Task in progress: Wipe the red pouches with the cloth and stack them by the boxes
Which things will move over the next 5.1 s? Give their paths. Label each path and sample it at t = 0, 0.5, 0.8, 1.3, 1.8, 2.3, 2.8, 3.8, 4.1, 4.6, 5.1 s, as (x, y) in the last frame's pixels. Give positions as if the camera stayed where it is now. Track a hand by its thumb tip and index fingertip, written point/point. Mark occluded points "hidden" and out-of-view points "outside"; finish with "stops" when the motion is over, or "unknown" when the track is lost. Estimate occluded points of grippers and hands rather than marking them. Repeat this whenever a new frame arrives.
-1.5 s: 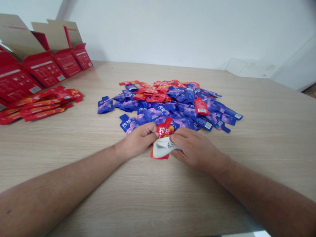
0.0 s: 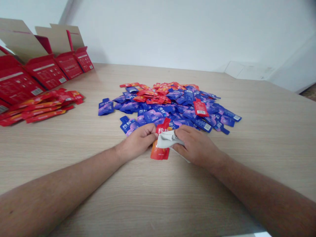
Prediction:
white cloth: (168, 140) (169, 139) (171, 135) (170, 138) (168, 143) (168, 143) (168, 146) (165, 150) (165, 148) (176, 130) (170, 139)
left hand: (161, 136)/(156, 139) (161, 136)/(156, 138) (162, 136)/(156, 137) (163, 136)/(157, 138) (162, 135)/(156, 137) (161, 134)/(156, 134) (161, 132)/(155, 133) (162, 135)/(157, 138) (162, 137)/(157, 139) (163, 138)/(157, 140) (163, 140)/(158, 142)
right hand: (172, 145)/(173, 141) (172, 143)/(175, 140) (174, 139)/(176, 138) (175, 142)/(178, 138) (173, 146)/(173, 141) (174, 147)/(175, 142) (175, 148)/(174, 144) (173, 149)/(172, 144) (173, 147)/(173, 141) (176, 137)/(180, 133) (175, 140)/(178, 137)

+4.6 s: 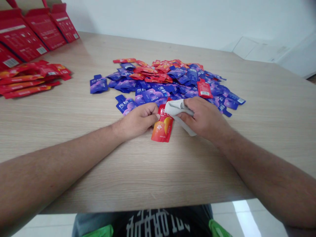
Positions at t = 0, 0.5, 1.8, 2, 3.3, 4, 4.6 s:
white cloth: (177, 110) (171, 119) (175, 113) (164, 134) (183, 126) (184, 122) (177, 111)
red pouch: (163, 123) (163, 126) (163, 126) (164, 120) (156, 125) (165, 125) (164, 126)
left hand: (162, 118)/(156, 120) (163, 120)/(157, 122) (162, 121)/(156, 123) (162, 119)/(155, 120) (165, 121)/(164, 125) (166, 117)/(161, 121) (165, 119)/(158, 120)
right hand: (176, 117)/(181, 114) (176, 121)/(179, 118) (176, 120)/(180, 117) (172, 130)/(173, 127) (181, 120)/(172, 111) (176, 116)/(175, 114) (179, 117)/(182, 111)

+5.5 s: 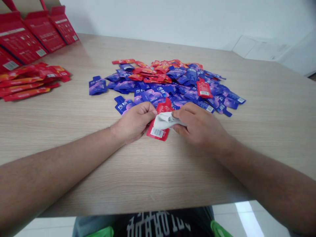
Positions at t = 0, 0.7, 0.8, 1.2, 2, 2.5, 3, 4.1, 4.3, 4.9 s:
white cloth: (166, 120) (170, 116) (164, 125) (161, 134) (168, 120) (174, 111) (162, 131) (157, 140) (171, 115) (162, 130)
right hand: (172, 128)/(169, 121) (173, 125)/(171, 117) (172, 129)/(169, 123) (171, 132)/(168, 127) (174, 123)/(174, 118) (176, 119)/(177, 115) (172, 129)/(171, 124) (170, 137)/(168, 133) (174, 124)/(175, 118) (172, 131)/(170, 126)

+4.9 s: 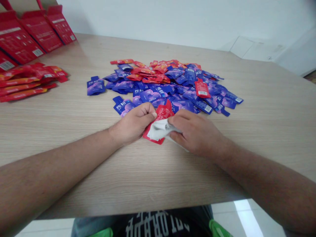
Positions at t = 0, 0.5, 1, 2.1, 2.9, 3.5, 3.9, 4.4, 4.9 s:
white cloth: (160, 130) (172, 112) (160, 131) (160, 133) (158, 137) (171, 113) (171, 113) (161, 130) (166, 123)
right hand: (171, 131)/(169, 126) (174, 121)/(176, 116) (170, 131)/(170, 126) (170, 132)/(169, 128) (169, 134)/(168, 130) (174, 121)/(176, 117) (174, 120)/(177, 117) (170, 129)/(171, 126) (171, 127)/(172, 123)

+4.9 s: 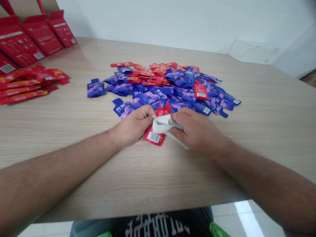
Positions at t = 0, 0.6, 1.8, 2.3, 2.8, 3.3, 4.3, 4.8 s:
white cloth: (165, 125) (161, 130) (157, 139) (165, 125) (170, 116) (183, 105) (173, 120) (165, 128)
left hand: (159, 118)/(154, 120) (159, 117)/(153, 120) (159, 118)/(154, 120) (159, 117)/(154, 120) (159, 117)/(154, 120) (159, 119)/(154, 122) (19, 68)/(26, 70) (138, 100)/(140, 100)
right hand: (171, 128)/(171, 125) (169, 132)/(170, 129) (167, 137)/(167, 133) (170, 129)/(171, 125) (173, 122)/(176, 119) (181, 107)/(186, 105) (174, 119)/(174, 114) (167, 130)/(166, 124)

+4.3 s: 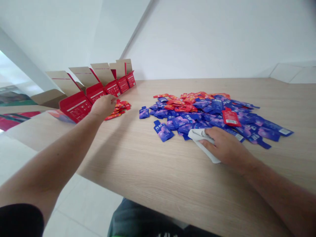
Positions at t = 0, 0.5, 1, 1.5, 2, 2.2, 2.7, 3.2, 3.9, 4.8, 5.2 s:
white cloth: (201, 140) (194, 147) (192, 147) (191, 147) (196, 158) (197, 159) (200, 155) (201, 140) (193, 142) (188, 152) (192, 144)
red pouch: hidden (180, 103) (191, 102) (192, 101) (186, 147) (188, 151) (187, 146) (189, 150) (190, 147) stops
left hand: (118, 102)/(119, 103) (173, 121)/(174, 121) (188, 110)/(187, 105) (190, 99)/(188, 100) (185, 129)/(180, 134) (190, 133)/(185, 137) (187, 135)/(182, 139) (188, 139)/(184, 143) (188, 137)/(183, 142) stops
right hand: (202, 140)/(203, 136) (196, 148)/(195, 143) (193, 149)/(193, 144) (193, 149)/(193, 144) (193, 158)/(195, 155) (193, 156)/(194, 154) (195, 146)/(192, 145) (204, 142)/(204, 140) (200, 148)/(195, 143) (197, 153)/(193, 149) (199, 148)/(195, 143)

